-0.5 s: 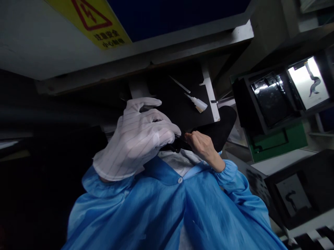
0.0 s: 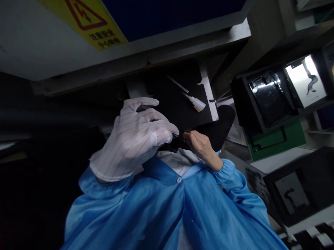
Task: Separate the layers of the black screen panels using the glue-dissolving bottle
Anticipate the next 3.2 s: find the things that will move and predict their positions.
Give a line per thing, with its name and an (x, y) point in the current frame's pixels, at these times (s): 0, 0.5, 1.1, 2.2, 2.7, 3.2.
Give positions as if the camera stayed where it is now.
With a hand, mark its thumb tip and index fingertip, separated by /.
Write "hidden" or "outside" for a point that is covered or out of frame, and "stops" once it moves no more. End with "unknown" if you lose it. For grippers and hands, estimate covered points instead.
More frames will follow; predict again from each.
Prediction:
black screen panel: (177, 141) (177, 141) (178, 141) (177, 141) (171, 140) (165, 141)
left hand: (162, 127)/(173, 131) (164, 128)/(170, 133) (164, 127)/(173, 135) (163, 127)/(175, 135) (150, 127)/(153, 137) (114, 104)/(115, 129)
right hand: (184, 136)/(185, 143) (183, 136)/(184, 141) (185, 136)/(184, 142) (185, 135)/(185, 142) (186, 135)/(186, 136) (197, 146)/(205, 133)

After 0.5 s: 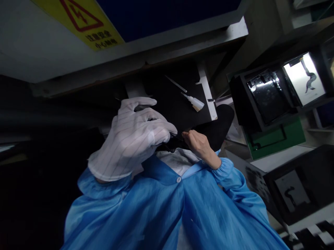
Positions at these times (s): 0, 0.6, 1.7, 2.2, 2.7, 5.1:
black screen panel: (175, 140) (176, 141) (176, 141) (169, 139) (163, 141) (163, 129)
left hand: (161, 128)/(168, 132) (162, 127)/(170, 134) (160, 126)/(173, 134) (146, 126)/(150, 136) (111, 104)/(112, 129) unknown
right hand: (182, 136)/(183, 141) (184, 135)/(183, 142) (184, 135)/(184, 142) (185, 135)/(184, 135) (195, 145)/(203, 132) (180, 131)/(172, 131)

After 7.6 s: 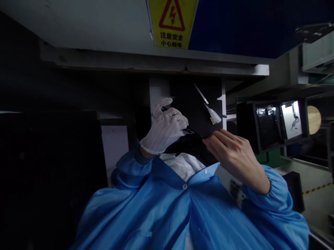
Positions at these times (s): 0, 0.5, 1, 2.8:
black screen panel: (195, 138) (196, 137) (201, 139) (187, 140)
left hand: (181, 126)/(185, 125) (180, 124)/(184, 128) (179, 127)/(182, 125) (178, 146)/(167, 145)
right hand: (205, 139)/(211, 150) (208, 139)/(213, 150) (221, 153)/(217, 130) unknown

